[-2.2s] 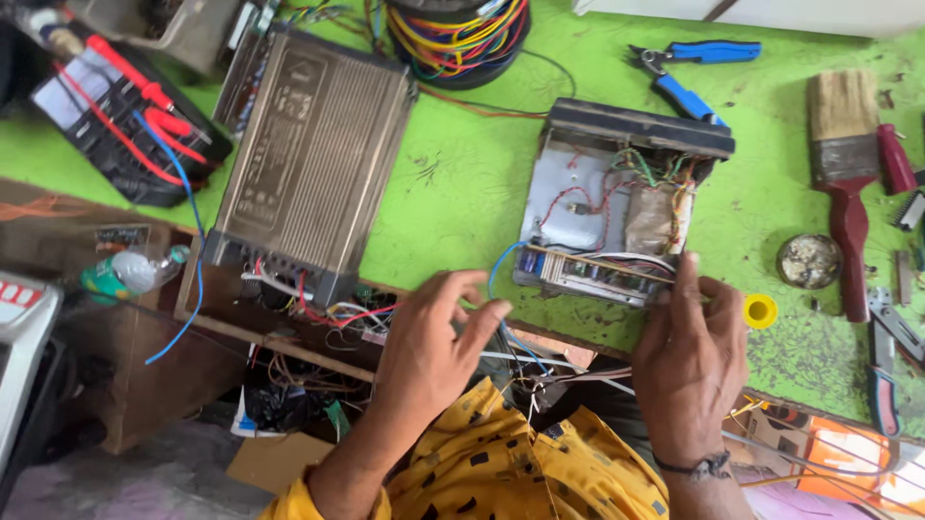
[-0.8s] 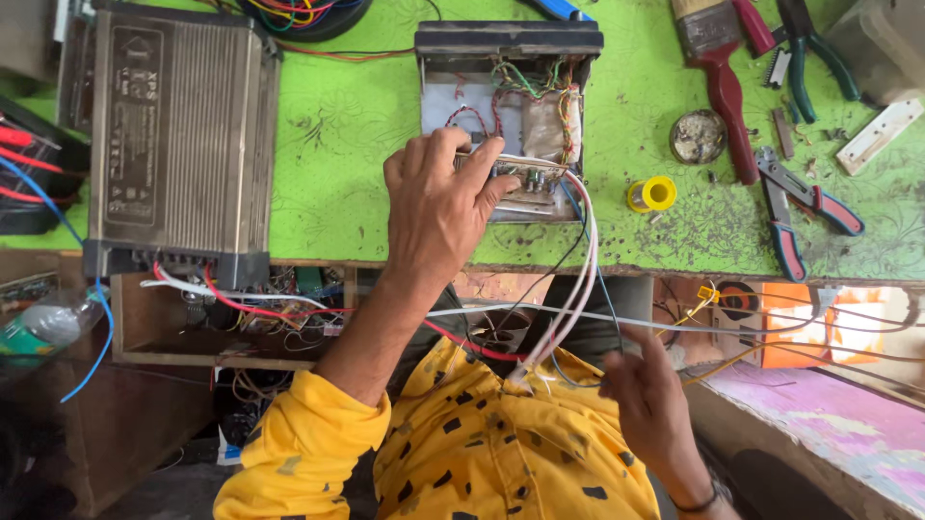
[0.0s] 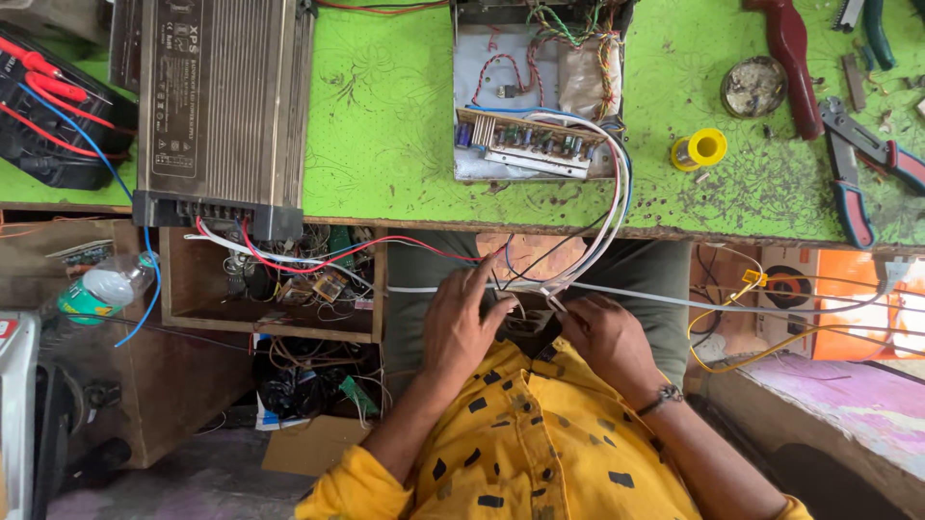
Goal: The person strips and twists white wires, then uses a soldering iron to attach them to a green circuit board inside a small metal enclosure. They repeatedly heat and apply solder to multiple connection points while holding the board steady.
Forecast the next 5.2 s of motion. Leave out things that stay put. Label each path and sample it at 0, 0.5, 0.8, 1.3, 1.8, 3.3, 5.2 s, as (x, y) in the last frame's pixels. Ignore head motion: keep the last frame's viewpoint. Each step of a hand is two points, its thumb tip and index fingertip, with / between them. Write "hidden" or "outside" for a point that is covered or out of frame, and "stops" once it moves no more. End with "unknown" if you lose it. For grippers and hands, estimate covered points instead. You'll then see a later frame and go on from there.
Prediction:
pair of white wires: (619, 209) (617, 216) (618, 212) (603, 211) (592, 225) (587, 223) (620, 199)
thin blue wire: (629, 195) hidden hidden hidden (574, 260) (570, 258) (544, 228)
thin black wire: (567, 241) (567, 241) (567, 241) (572, 242) (566, 247) (555, 252) (514, 222)
left hand: (505, 302)/(487, 270) (448, 280)/(413, 245) (554, 325)/(530, 304) (593, 305)/(587, 296) (586, 321)/(566, 302) (582, 318)/(568, 309) unknown
right hand: (561, 319)/(566, 314) (584, 302)/(590, 293) (590, 307)/(581, 289) (649, 250)/(634, 225) (687, 286)/(705, 260) outside (921, 209)/(862, 194)

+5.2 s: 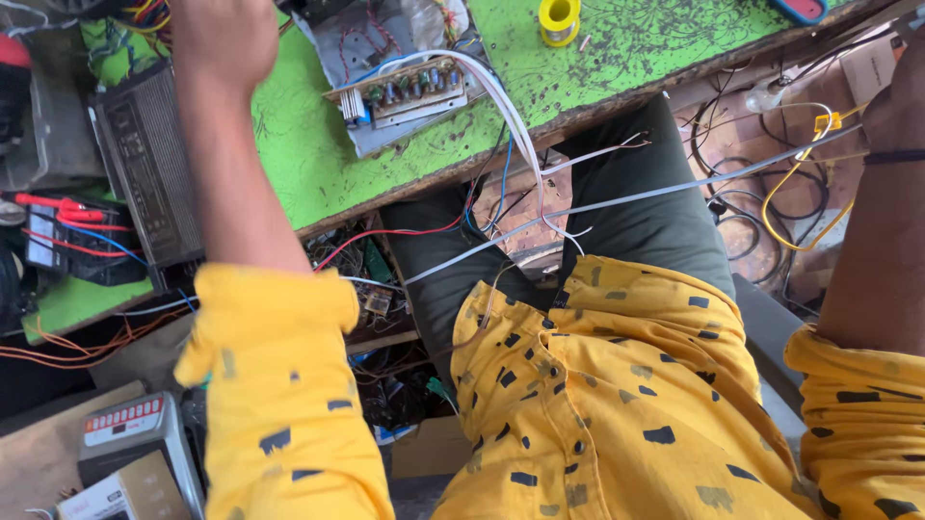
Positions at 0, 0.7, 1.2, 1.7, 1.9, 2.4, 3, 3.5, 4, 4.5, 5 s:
thin blue wire: (507, 162) (507, 162) (536, 168) (568, 174) (562, 171) (585, 162) (622, 97) (609, 101) (609, 99) (561, 115) (544, 130)
thin black wire: (486, 170) (486, 170) (519, 160) (559, 147) (544, 144) (584, 116) (596, 123) (609, 157) (622, 171) (545, 145) (525, 68)
red power supply wire: (369, 233) (369, 233) (369, 233) (362, 274) (357, 273) (350, 275) (338, 282) (317, 279) (344, 277) (317, 260) (319, 263)
right hand: outside outside (598, 217)/(610, 160) (512, 267)/(502, 209) (504, 255)/(479, 230) (506, 239)/(491, 231) (548, 216)/(542, 220) (565, 205)/(558, 207) (549, 241)/(544, 221) (481, 264)/(472, 229) (515, 318)/(490, 270)

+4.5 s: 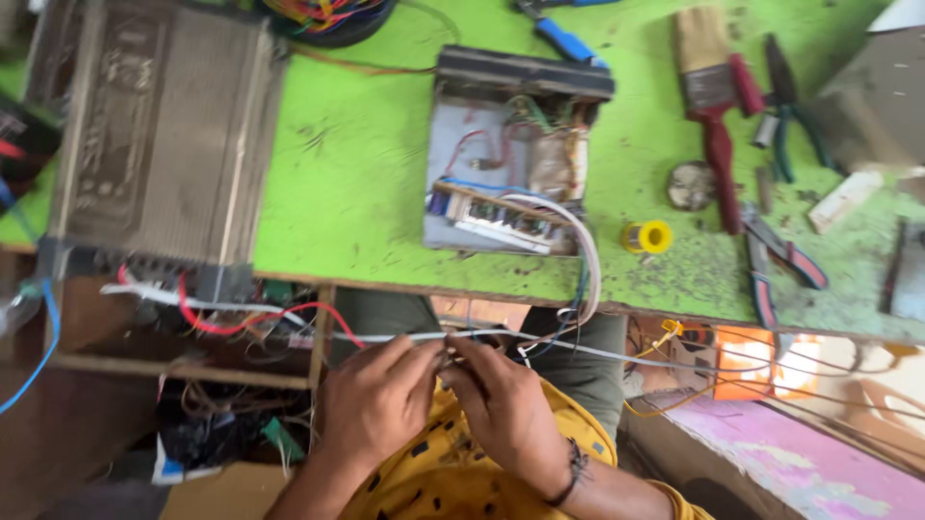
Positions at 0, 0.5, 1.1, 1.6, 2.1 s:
thin blue wire: (581, 296) (560, 297) (560, 297) (568, 285) (571, 290)
thin black wire: (578, 329) (590, 263) stops
left hand: (435, 366)/(440, 346) (405, 345)/(373, 304) (511, 341)/(494, 301) (487, 328)/(482, 338) (481, 350)/(458, 361)
right hand: (458, 386)/(462, 349) (458, 441)/(453, 387) (772, 176)/(767, 176) (499, 350)/(512, 325) (485, 376)/(499, 337)

